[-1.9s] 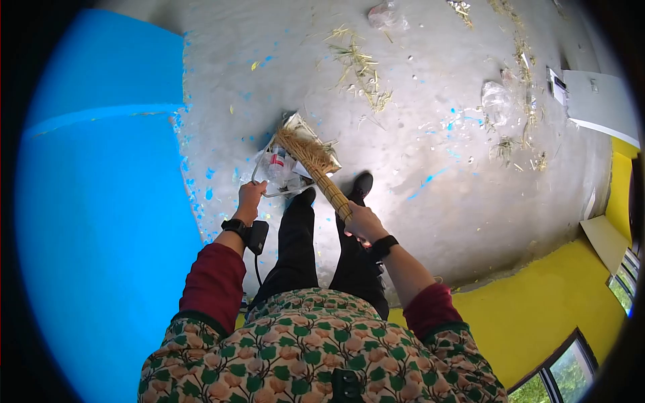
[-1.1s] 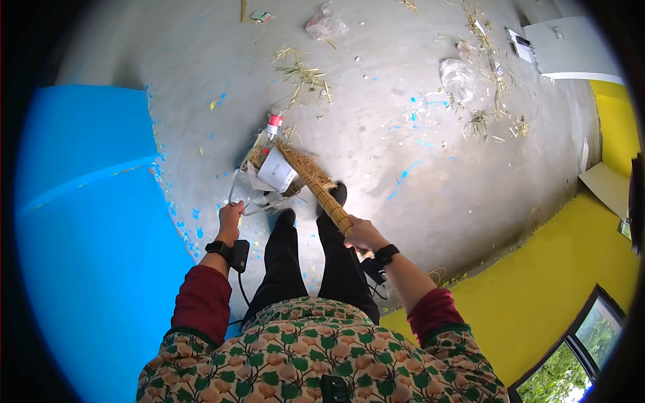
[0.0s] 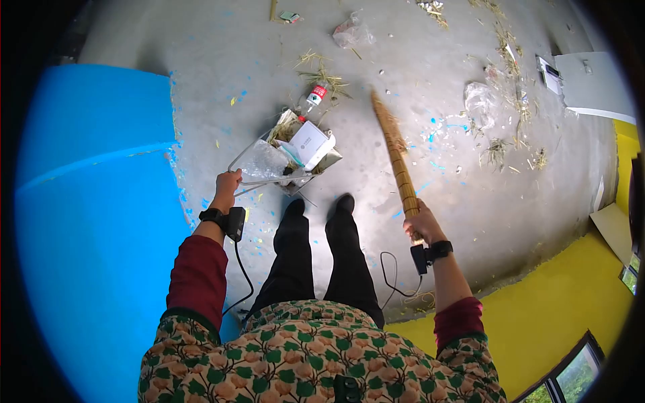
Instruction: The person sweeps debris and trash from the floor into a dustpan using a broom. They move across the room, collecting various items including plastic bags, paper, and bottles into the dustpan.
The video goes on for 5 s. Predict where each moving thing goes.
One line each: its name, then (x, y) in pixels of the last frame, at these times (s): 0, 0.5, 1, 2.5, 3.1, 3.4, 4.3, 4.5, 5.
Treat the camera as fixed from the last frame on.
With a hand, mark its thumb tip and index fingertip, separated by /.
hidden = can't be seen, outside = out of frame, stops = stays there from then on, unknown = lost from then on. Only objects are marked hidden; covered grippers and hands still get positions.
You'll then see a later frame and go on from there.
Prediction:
straw broom: (396, 156) (301, 171) (275, 152) (441, 131) (416, 131) (471, 152) (528, 195) (500, 178) (519, 190)
metal dustpan with wire handle: (300, 153) (263, 151) (245, 143) (393, 90) (393, 86) (423, 94) (470, 128) (470, 126) (469, 118)
small white cardboard box: (311, 144) (272, 147) (253, 140) (406, 88) (407, 89) (432, 94) (477, 131) (475, 129) (477, 123)
clear bubble wrap piece: (262, 161) (232, 153) (214, 141) (364, 64) (368, 62) (398, 65) (458, 105) (457, 103) (450, 89)
left hand: (242, 169)/(242, 179) (235, 169)/(235, 178) (228, 154)/(229, 158) (374, 84)/(370, 86) (369, 86)/(366, 87) (394, 89)/(389, 89) (443, 112)/(439, 110) (440, 113)/(438, 113) (451, 116)/(444, 119)
right hand: (407, 224)/(413, 203) (316, 233)/(319, 220) (302, 217)/(306, 201) (438, 197)/(439, 184) (400, 178)/(403, 172) (449, 222)/(456, 210) (512, 226)/(514, 222) (484, 218)/(489, 212) (510, 239)/(512, 229)

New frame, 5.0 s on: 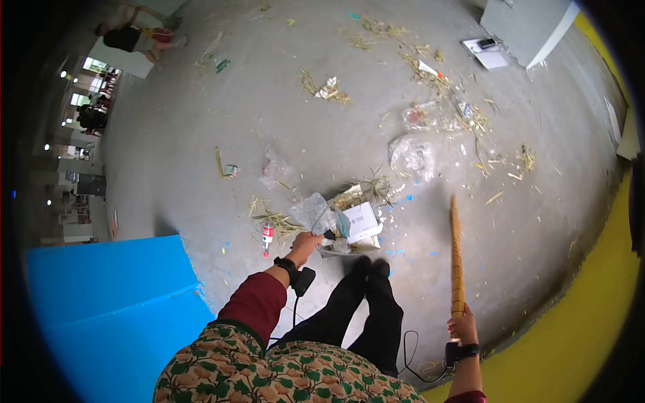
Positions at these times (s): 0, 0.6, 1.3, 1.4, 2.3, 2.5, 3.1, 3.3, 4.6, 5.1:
straw broom: (457, 257) (427, 227) (489, 226) (508, 223) (523, 188) (513, 193) (540, 177) (518, 188) (519, 143) (536, 144)
metal dustpan with wire handle: (350, 224) (383, 216) (449, 196) (448, 195) (476, 182) (476, 181) (482, 181) (478, 180) (470, 181) (469, 183)
small white cardboard box: (362, 222) (389, 214) (455, 194) (458, 190) (480, 172) (480, 173) (485, 171) (483, 170) (470, 169) (469, 171)
clear bubble wrap piece: (312, 213) (327, 223) (369, 185) (372, 189) (385, 189) (383, 198) (380, 198) (382, 202) stops
left hand: (321, 238)/(318, 243) (351, 233)/(351, 243) (418, 208)/(414, 217) (419, 208)/(415, 218) (459, 198)/(457, 204) (458, 196)/(453, 204) (461, 201)/(456, 210) (464, 208)/(460, 220) (459, 216)/(456, 227) (452, 218)/(450, 226)
right hand: (449, 321)/(456, 307) (465, 305)/(465, 277) (501, 290)/(499, 272) (514, 286)/(513, 271) (527, 236)/(527, 229) (537, 252)/(533, 239) (546, 228)/(547, 221) (551, 241)/(543, 228) (532, 191)/(533, 190) (567, 196)/(562, 187)

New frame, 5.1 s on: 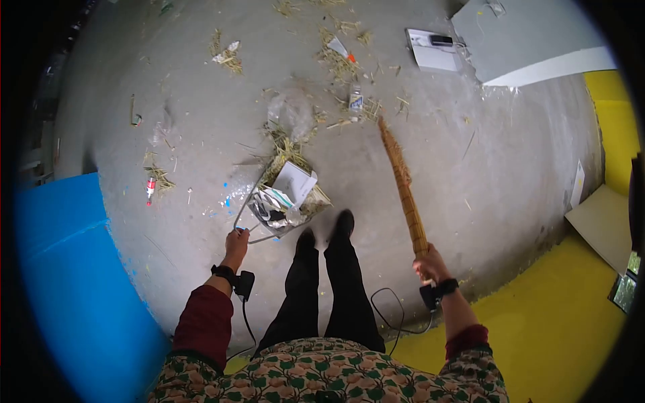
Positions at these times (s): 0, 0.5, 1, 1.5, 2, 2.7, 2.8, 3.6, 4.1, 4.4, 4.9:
straw broom: (403, 183) (316, 220) (447, 271) (453, 270) (464, 275) (453, 236) (431, 240) (446, 221) (489, 174) (479, 197) (453, 181)
metal dustpan with wire handle: (288, 197) (278, 205) (341, 208) (403, 220) (399, 216) (405, 213) (400, 209) (393, 203) (404, 196) stops
small white cardboard box: (294, 184) (284, 195) (351, 196) (411, 211) (406, 208) (414, 204) (409, 201) (398, 195) (407, 183) stops
left hand: (247, 230)/(246, 237) (249, 227)/(247, 236) (308, 232)/(301, 236) (357, 219)/(351, 226) (349, 215)/(339, 222) (365, 222)/(352, 229) (365, 223)/(353, 230) (368, 223)/(359, 230) (370, 234)/(363, 242) (373, 234)/(372, 246) (381, 233)/(377, 244)
right hand: (413, 263)/(417, 249) (329, 291)/(332, 281) (426, 293)/(426, 292) (430, 324)/(434, 312) (438, 305)/(439, 302) (443, 288)/(445, 276) (434, 300)/(434, 283) (469, 281)/(465, 262) (488, 227)/(489, 217) (506, 250)/(499, 232) (471, 235)/(470, 217)

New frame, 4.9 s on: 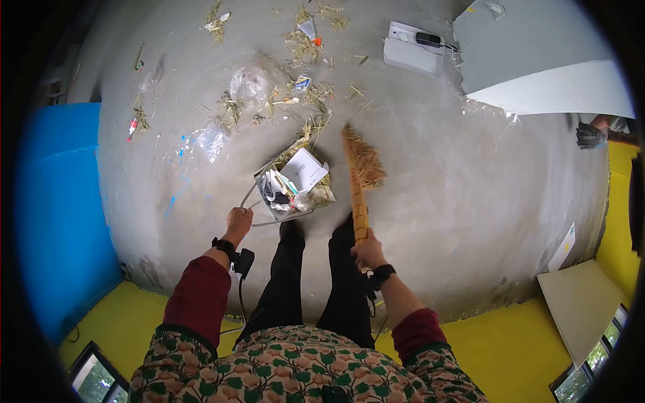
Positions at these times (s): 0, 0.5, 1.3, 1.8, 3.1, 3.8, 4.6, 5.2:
straw broom: (359, 183) (314, 209) (303, 215) (428, 259) (456, 240) (474, 250) (499, 257) (508, 241)
metal dustpan with wire handle: (295, 182) (275, 194) (257, 200) (298, 200) (404, 182) (392, 174) (473, 187) (469, 182)
small white cardboard box: (303, 171) (282, 185) (262, 188) (309, 185) (418, 173) (405, 166) (483, 182) (478, 178)
left hand: (251, 210)/(247, 219) (238, 207)/(235, 210) (231, 210)/(229, 212) (259, 196)/(256, 196) (370, 171)/(366, 171) (364, 162)/(357, 158) (457, 169)/(454, 167) (447, 166)/(446, 164)
right hand: (359, 249)/(370, 229) (327, 280)/(333, 266) (306, 291)/(314, 273) (393, 296)/(397, 292) (430, 283)/(431, 274) (443, 290)/(443, 286) (477, 269)/(476, 270) (482, 266)/(483, 261)

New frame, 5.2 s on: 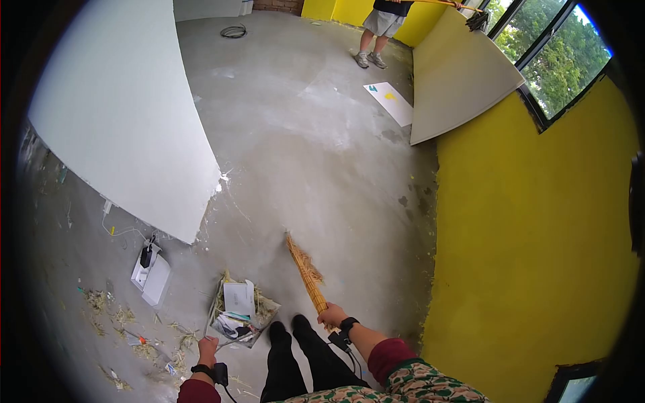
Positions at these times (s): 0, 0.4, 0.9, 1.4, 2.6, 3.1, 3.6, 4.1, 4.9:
straw broom: (307, 275) (268, 290) (322, 254) (335, 235) (173, 336) (176, 402) (123, 379) outside (88, 377)
metal dustpan with wire handle: (240, 311) (237, 294) (254, 269) (261, 254) outside outside outside outside hidden
small white cardboard box: (239, 298) (238, 281) (253, 256) (260, 242) (177, 401) outside outside outside hidden
crumpled clear plastic bag: (170, 394) (170, 394) (170, 394) (170, 394) (170, 394) (170, 394) (159, 397) (149, 393) (160, 367)
left hand: (217, 341)/(216, 340) (222, 317)/(221, 319) (229, 287)/(226, 289) (240, 275)/(238, 281) outside outside outside outside unknown
right hand: (319, 323)/(319, 313) (297, 332)/(295, 324) (325, 294)/(326, 289) (353, 277)/(351, 267) (206, 350)/(203, 341) (180, 388)/(178, 385) (133, 376)/(130, 370) outside (97, 379)/(96, 377)

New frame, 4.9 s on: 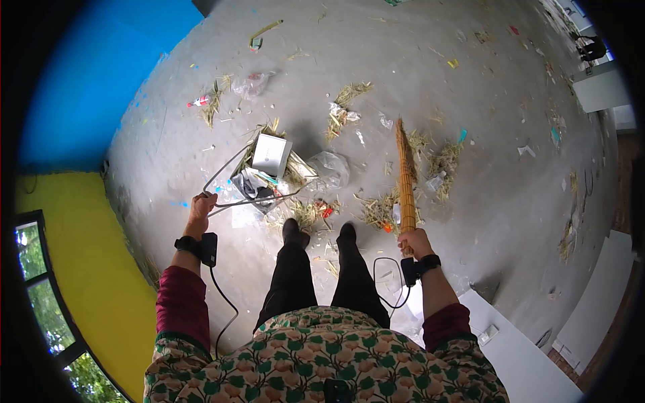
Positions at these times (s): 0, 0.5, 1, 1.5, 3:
straw broom: (406, 179) (385, 152) (385, 117) (337, 91) (284, 17)
metal dustpan with wire handle: (272, 171) (253, 104) (261, 58) (289, 48) (238, 23)
small white cardboard box: (271, 154) (259, 92) (270, 48) (297, 41) (237, 16)
left hand: (216, 196)/(211, 202) (213, 109)/(209, 112) (233, 58)/(230, 61) (262, 48)/(258, 49) (211, 30)/(205, 32)
right hand: (400, 238)/(402, 238) (374, 202)/(377, 204) (362, 176)/(364, 177) (327, 128)/(340, 129) (286, 31)/(297, 32)

